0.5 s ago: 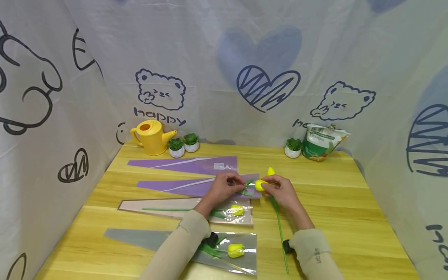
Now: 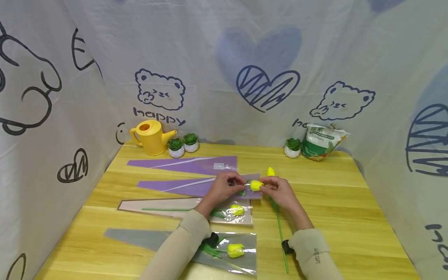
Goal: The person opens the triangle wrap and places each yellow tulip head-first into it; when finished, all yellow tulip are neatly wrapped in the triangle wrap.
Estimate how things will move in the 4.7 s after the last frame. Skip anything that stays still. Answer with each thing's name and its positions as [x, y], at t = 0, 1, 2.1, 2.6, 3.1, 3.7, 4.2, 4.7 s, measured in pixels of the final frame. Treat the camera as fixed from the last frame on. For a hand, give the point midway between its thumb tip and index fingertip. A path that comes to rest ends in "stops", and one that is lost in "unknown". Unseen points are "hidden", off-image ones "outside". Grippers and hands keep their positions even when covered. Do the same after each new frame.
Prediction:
yellow tulip with green stem: [247, 185] [245, 184] [242, 185] [239, 185] [236, 185] [229, 184] [225, 184] [221, 184]
left hand: [243, 183] [243, 183] [238, 184] [239, 184] [239, 183] [235, 181] [220, 180] [214, 181]

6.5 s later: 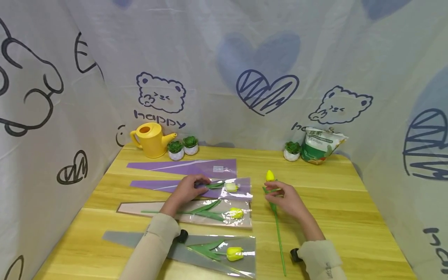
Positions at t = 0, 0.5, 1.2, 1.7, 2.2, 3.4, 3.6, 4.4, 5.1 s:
left hand: [209, 184] [207, 183] [216, 167] [216, 164] [215, 166] [216, 165] [216, 167] [215, 166] [218, 168]
right hand: [262, 187] [275, 193] [274, 209] stops

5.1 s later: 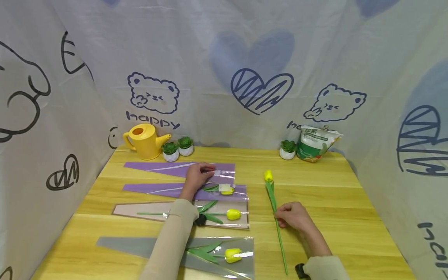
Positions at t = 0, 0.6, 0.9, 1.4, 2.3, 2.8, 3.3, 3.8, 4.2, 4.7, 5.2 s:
yellow tulip with green stem: [275, 214] [275, 212] [276, 212] [275, 212] [281, 190] [293, 176] [292, 171] [290, 166] [280, 166] [268, 166] [260, 167]
purple triangular flower wrap: [186, 170] [184, 170] [185, 170] [185, 169] [184, 169] [184, 169] [184, 168] [185, 169] [191, 170] [194, 172] [198, 173]
left hand: [214, 169] [215, 169] [214, 167] [213, 165] [211, 165] [211, 165] [211, 165] [213, 164] [218, 167] [222, 168] [226, 169]
right hand: [271, 211] [271, 211] [271, 211] [271, 210] [274, 191] [282, 177] [281, 169] [277, 163] [270, 163] [259, 165] [251, 166]

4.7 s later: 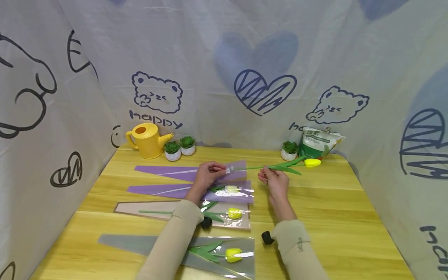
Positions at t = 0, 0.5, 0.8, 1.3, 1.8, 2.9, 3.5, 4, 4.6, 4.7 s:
yellow tulip with green stem: [270, 167] [262, 168] [258, 169] [256, 169] [256, 171] [254, 176] [254, 177] [255, 178] [252, 177] [249, 177]
right hand: [261, 165] [253, 167] [250, 168] [247, 168] [248, 172] [271, 167] [277, 174] [276, 176] [273, 175] [271, 174]

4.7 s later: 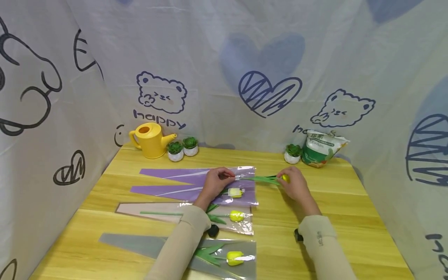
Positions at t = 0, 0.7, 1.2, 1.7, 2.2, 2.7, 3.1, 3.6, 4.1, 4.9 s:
yellow tulip with green stem: [252, 179] [244, 178] [240, 177] [238, 176] [237, 175] [233, 175] [231, 174] [226, 175] [224, 175] [221, 176]
right hand: [274, 177] [263, 175] [256, 174] [254, 171] [262, 170] [256, 169] [255, 170] [251, 172] [249, 171] [252, 168]

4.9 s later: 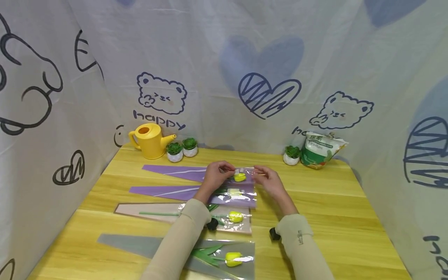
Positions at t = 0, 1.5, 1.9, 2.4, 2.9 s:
left hand: [233, 169] [210, 172] [210, 171] [208, 171] [199, 162]

